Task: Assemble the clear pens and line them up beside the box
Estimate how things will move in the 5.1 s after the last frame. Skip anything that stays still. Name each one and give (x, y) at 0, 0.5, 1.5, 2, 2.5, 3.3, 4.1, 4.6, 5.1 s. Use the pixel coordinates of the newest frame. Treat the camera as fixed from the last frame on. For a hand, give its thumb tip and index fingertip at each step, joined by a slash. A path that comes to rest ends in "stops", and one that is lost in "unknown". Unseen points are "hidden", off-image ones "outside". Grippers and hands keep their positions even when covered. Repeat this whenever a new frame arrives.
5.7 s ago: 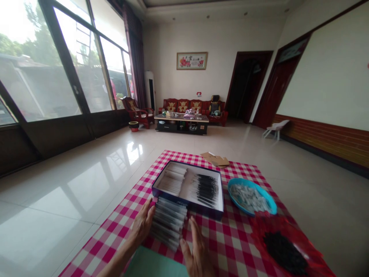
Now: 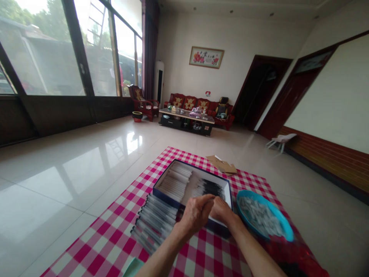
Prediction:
black ink refill: hidden (233, 219) (227, 214) hidden hidden hidden hidden hidden hidden
clear pen cap: hidden hidden hidden hidden hidden (273, 222) (276, 236) hidden hidden
left hand: (212, 202)/(218, 199) (222, 218)/(227, 216) (223, 216)/(227, 211) (222, 216)/(225, 214) (223, 218)/(227, 216) (226, 223)/(229, 221) (225, 217)/(226, 213) (224, 217)/(224, 212) (229, 222)/(229, 216)

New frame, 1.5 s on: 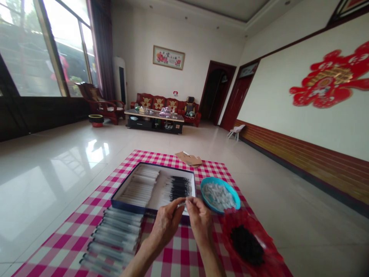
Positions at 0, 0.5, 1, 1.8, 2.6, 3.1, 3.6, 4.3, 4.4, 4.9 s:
clear pen barrel: (180, 205) (180, 205) (181, 205) (185, 209) (181, 206) (181, 205) (184, 207) (188, 213) stops
clear pen cap: hidden hidden hidden (225, 198) (226, 208) hidden hidden hidden hidden hidden
left hand: (182, 207)/(187, 201) (182, 206)/(186, 204) (182, 208)/(187, 205) (186, 212)/(190, 209) (184, 206)/(187, 202) (183, 207)/(186, 202) (187, 210)/(190, 204) (191, 214)/(195, 211) (191, 214)/(196, 211) (189, 217)/(197, 213)
right hand: (188, 200)/(186, 200) (218, 194)/(215, 195) (215, 193)/(215, 193) (224, 199)/(222, 198) (228, 209)/(227, 205) (238, 219)/(235, 218) (244, 242)/(239, 242) (203, 208)/(199, 205) (202, 208)/(199, 206) (195, 212)/(192, 210)

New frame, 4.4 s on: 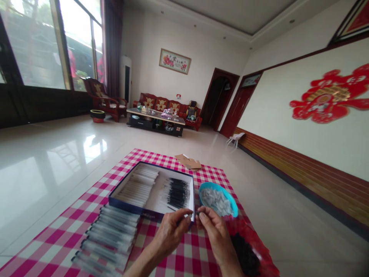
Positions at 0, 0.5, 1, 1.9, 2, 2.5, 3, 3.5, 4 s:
clear pen barrel: (187, 216) (186, 218) (187, 221) (189, 221) (189, 220) (189, 221) (189, 221) (188, 221) (194, 199)
small black pen plug: (197, 212) (192, 215) (191, 219) hidden hidden hidden hidden hidden hidden
left hand: (190, 218)/(195, 215) (188, 220)/(196, 217) (186, 221)/(186, 230) (188, 220)/(185, 229) (187, 219)/(184, 228) (187, 220)/(184, 228) (187, 221)/(185, 229) (186, 220)/(184, 229) (179, 204)/(181, 207)
right hand: (201, 213)/(198, 211) (195, 216)/(191, 214) (193, 219)/(190, 220) (194, 214)/(193, 226) (195, 214)/(193, 226) (194, 215)/(194, 228) (194, 214)/(194, 228) (193, 215)/(193, 228) (210, 207)/(203, 213)

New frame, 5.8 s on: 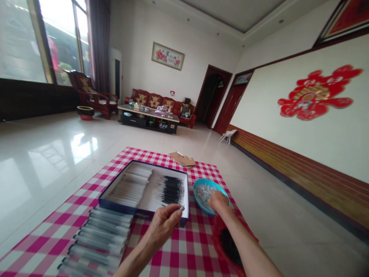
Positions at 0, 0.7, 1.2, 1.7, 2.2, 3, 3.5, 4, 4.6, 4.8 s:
clear pen barrel: (175, 213) (181, 215) (182, 220) (182, 216) (179, 212) (180, 211) (184, 215) (183, 214) (182, 212) (186, 213)
clear pen cap: hidden (192, 210) (187, 216) (185, 211) (182, 208) (183, 207) (188, 210) (186, 210) (185, 208) (190, 208)
left hand: (183, 209)/(182, 220) (185, 217)/(189, 212) (186, 220)/(185, 233) (186, 216)/(181, 233) (179, 215)/(183, 223) (179, 214)/(181, 221) (187, 215)/(183, 229) (184, 215)/(181, 231) (181, 217)/(184, 229) (182, 218)/(187, 224)
right hand: (209, 194)/(209, 195) (197, 209)/(194, 203) (192, 213)/(189, 208) (190, 207)/(187, 201) (186, 206)/(184, 200) (186, 204)/(184, 200) (193, 206)/(189, 200) (191, 205)/(188, 200) (191, 203)/(188, 198) (198, 200)/(191, 195)

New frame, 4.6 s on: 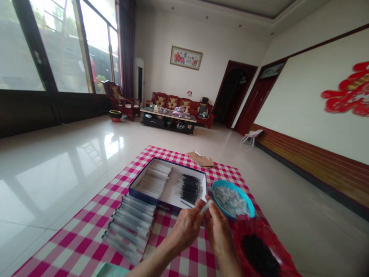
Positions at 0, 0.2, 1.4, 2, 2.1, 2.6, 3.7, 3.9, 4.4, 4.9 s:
clear pen barrel: (202, 210) (207, 211) (141, 205) hidden hidden hidden hidden hidden hidden hidden
clear pen barrel: hidden hidden hidden hidden hidden (167, 171) (169, 175) (171, 179) (191, 194) (202, 209)
black ink refill: (187, 204) (187, 204) (187, 204) (187, 204) (187, 204) (187, 204) hidden hidden (204, 205) (215, 207)
left hand: (202, 214)/(204, 226) (202, 215)/(208, 222) (136, 214)/(143, 213) (148, 198)/(150, 200) (154, 190)/(156, 191) (163, 174)/(165, 176) (173, 177)/(174, 179) (173, 178)/(176, 178) (192, 196)/(197, 194) (203, 212)/(209, 209)
right hand: (212, 203)/(208, 197) (220, 200)/(212, 195) (220, 202)/(215, 198) (217, 204)/(213, 200) (209, 207)/(208, 202) (203, 210)/(199, 206) (186, 201)/(182, 202) (185, 200)/(182, 201) (212, 192)/(220, 183) (229, 199)/(241, 190)

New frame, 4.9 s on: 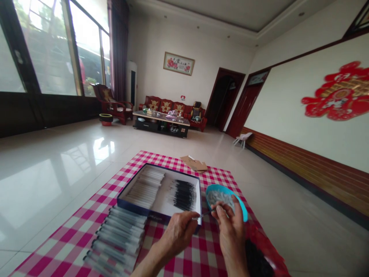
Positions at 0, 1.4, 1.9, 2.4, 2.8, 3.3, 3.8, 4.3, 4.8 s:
clear pen barrel: (194, 218) (194, 217) (196, 221) (200, 225) (208, 234) (211, 238) (207, 239) (210, 242) (210, 243)
small black pen plug: hidden hidden hidden outside (225, 236) (217, 239) (213, 239) hidden hidden
left hand: (195, 221)/(202, 217) (196, 219)/(200, 220) (199, 222)/(202, 222) (203, 229)/(206, 229) (211, 239)/(213, 242) (212, 243)/(216, 245) (210, 243)/(213, 245) (209, 244)/(209, 252) (210, 245)/(209, 257)

